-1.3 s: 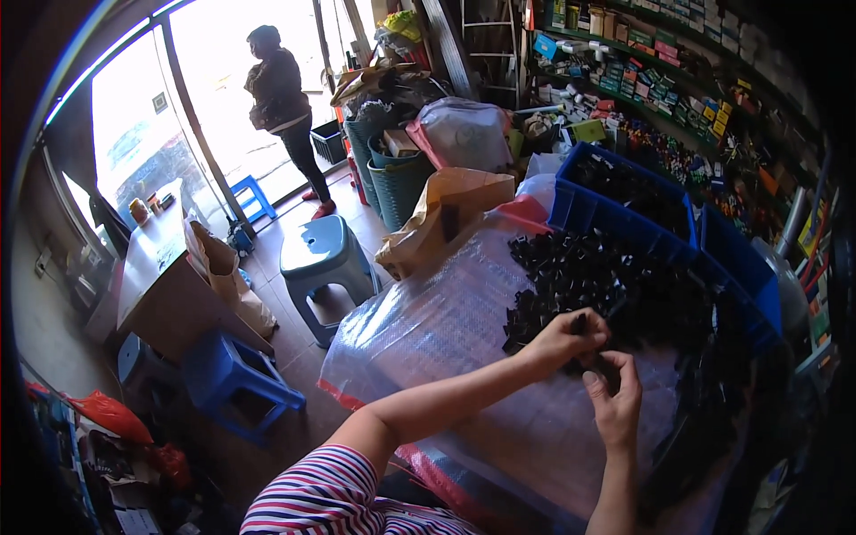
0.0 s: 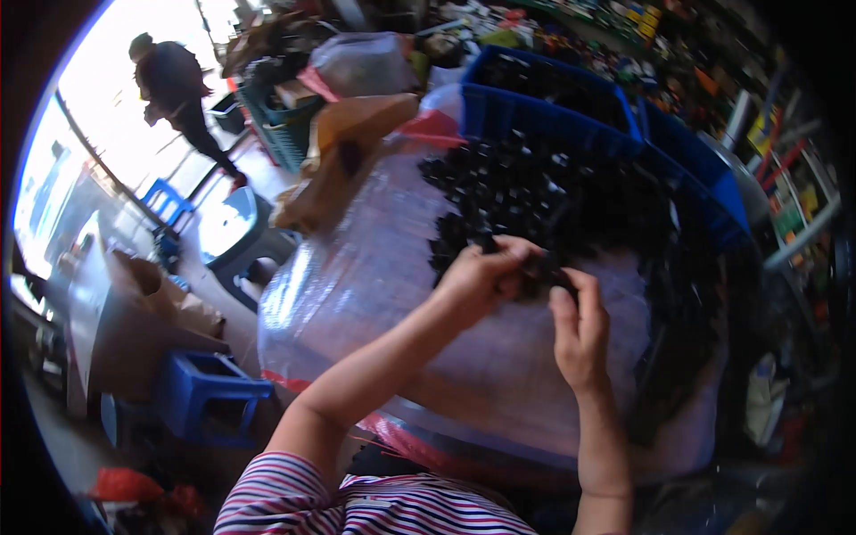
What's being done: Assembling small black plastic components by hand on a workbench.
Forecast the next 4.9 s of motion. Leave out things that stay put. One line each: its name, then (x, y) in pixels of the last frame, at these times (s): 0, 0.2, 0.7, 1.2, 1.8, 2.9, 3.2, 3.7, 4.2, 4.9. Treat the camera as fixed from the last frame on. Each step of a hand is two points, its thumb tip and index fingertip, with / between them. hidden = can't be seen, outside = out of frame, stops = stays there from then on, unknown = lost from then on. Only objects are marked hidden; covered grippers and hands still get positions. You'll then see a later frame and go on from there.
bunch of black plastic parts: (498, 259) (496, 255) (496, 266) (429, 243) (487, 294) (484, 278) (484, 275) (464, 278) (460, 276) (457, 303)
narrow black plastic piece: hidden hidden hidden hidden (554, 281) (534, 311) (547, 295) (517, 296) (515, 293) (489, 311)
left hand: (530, 252)/(541, 254) (523, 245)/(534, 251) (532, 262)/(537, 263) (447, 245)/(448, 233) (478, 300)/(487, 289) (510, 274)/(514, 281) (510, 271)/(512, 276) (491, 269)/(496, 273) (496, 269)/(496, 270) (479, 288)/(491, 293)
right hand: (556, 289)/(559, 274) (558, 292)/(558, 287) (549, 290)/(548, 294) (563, 278)/(563, 263) (546, 283)/(554, 272) (521, 313)/(531, 295) (546, 303)/(551, 282) (527, 307)/(528, 306) (526, 307)/(527, 305) (496, 299)/(497, 311)

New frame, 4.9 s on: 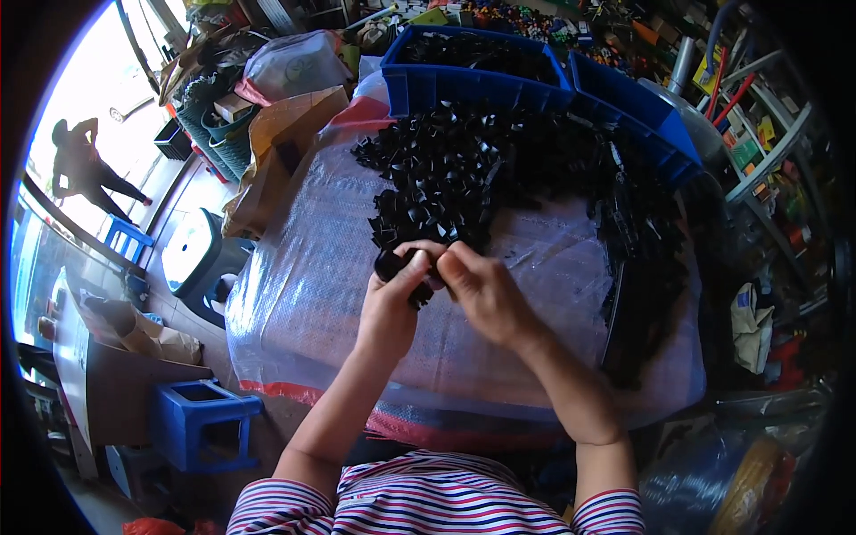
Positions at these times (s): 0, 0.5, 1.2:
bunch of black plastic parts: (400, 272) (364, 236) (431, 279)
narrow black plastic piece: hidden (522, 229) (503, 270)
left hand: (419, 253)/(433, 255) (379, 235)/(370, 225) (446, 281)/(448, 265)
right hand: (439, 261)/(445, 274) (516, 235)/(520, 221) (501, 272)/(516, 262)

